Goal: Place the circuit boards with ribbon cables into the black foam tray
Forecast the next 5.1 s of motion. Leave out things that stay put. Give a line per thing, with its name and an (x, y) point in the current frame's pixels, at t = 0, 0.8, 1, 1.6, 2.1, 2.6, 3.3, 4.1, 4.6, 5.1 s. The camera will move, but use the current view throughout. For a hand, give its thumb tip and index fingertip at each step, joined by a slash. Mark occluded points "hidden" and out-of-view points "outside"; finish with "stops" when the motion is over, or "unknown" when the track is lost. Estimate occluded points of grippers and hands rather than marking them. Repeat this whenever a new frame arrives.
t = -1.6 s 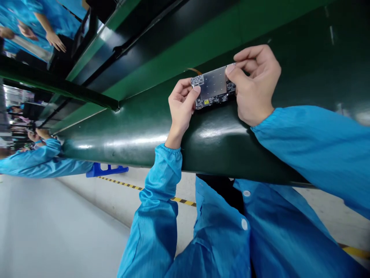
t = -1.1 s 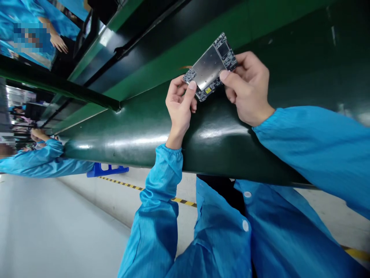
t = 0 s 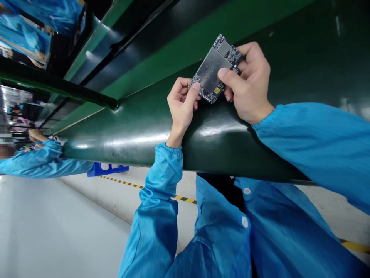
circuit board with metal shield and ribbon cable: (215, 69) (217, 68) (216, 69) (217, 70) (217, 68) (218, 68) (218, 68) (216, 68) (235, 62) (216, 69)
left hand: (198, 81)/(195, 89) (200, 79)/(196, 89) (199, 79)/(196, 88) (200, 78)/(197, 89) (200, 79)/(197, 89) (200, 78)/(197, 86) (201, 79)/(198, 86) (210, 76)/(207, 77) unknown
right hand: (209, 72)/(227, 64) (212, 66)/(231, 62) (209, 68)/(229, 62) (213, 62)/(226, 62) (216, 66)/(224, 64) (235, 44)/(234, 70) (231, 54)/(234, 69) (225, 48)/(221, 67) (283, 13)/(229, 77) (226, 46)/(221, 72)

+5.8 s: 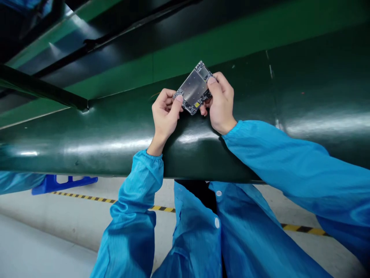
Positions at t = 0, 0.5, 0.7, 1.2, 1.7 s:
left hand: (182, 93)/(179, 100) (181, 95)/(178, 99) (181, 95)/(178, 100) (189, 102)/(180, 90) (192, 100)/(178, 88)
right hand: (207, 73)/(203, 89) (205, 75)/(206, 87) (207, 76)/(207, 87) (209, 67)/(204, 82) (200, 78)/(202, 78)

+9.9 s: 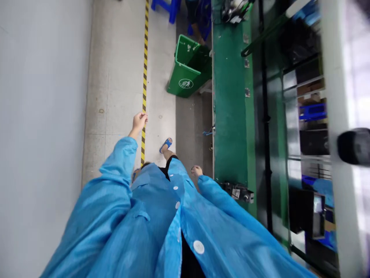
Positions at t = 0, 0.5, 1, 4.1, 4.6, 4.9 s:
blue anti-static wrist strap with cord: (208, 133) (208, 133) (206, 135) hidden outside outside
left hand: (145, 120)/(147, 120) (194, 144)/(195, 143) unknown

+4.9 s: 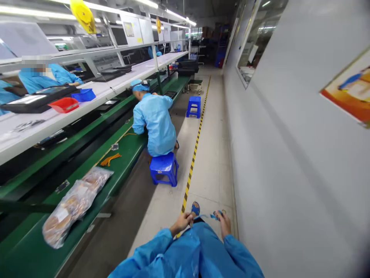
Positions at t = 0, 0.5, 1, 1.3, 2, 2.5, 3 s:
blue anti-static wrist strap with cord: (212, 216) (196, 140) (200, 114) (195, 103) (188, 94) (188, 94) (191, 98)
left hand: (197, 214)/(192, 220) (193, 140)/(192, 147) (198, 110)/(198, 112) (193, 103)/(194, 105) (186, 93)/(187, 93) (186, 95)/(187, 95) unknown
right hand: (215, 210)/(217, 216) (197, 134)/(197, 139) (201, 111)/(203, 114) (195, 100)/(195, 103) (187, 91)/(188, 94) (187, 92)/(187, 94) (192, 98)/(192, 98)

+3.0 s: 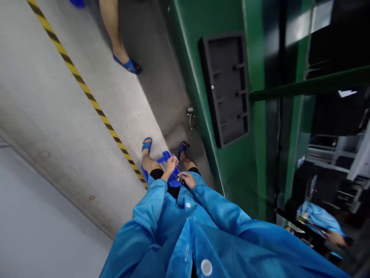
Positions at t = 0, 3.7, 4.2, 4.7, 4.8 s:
blue anti-static wrist strap with cord: (179, 175) (177, 147) (188, 146) (188, 138) (184, 138)

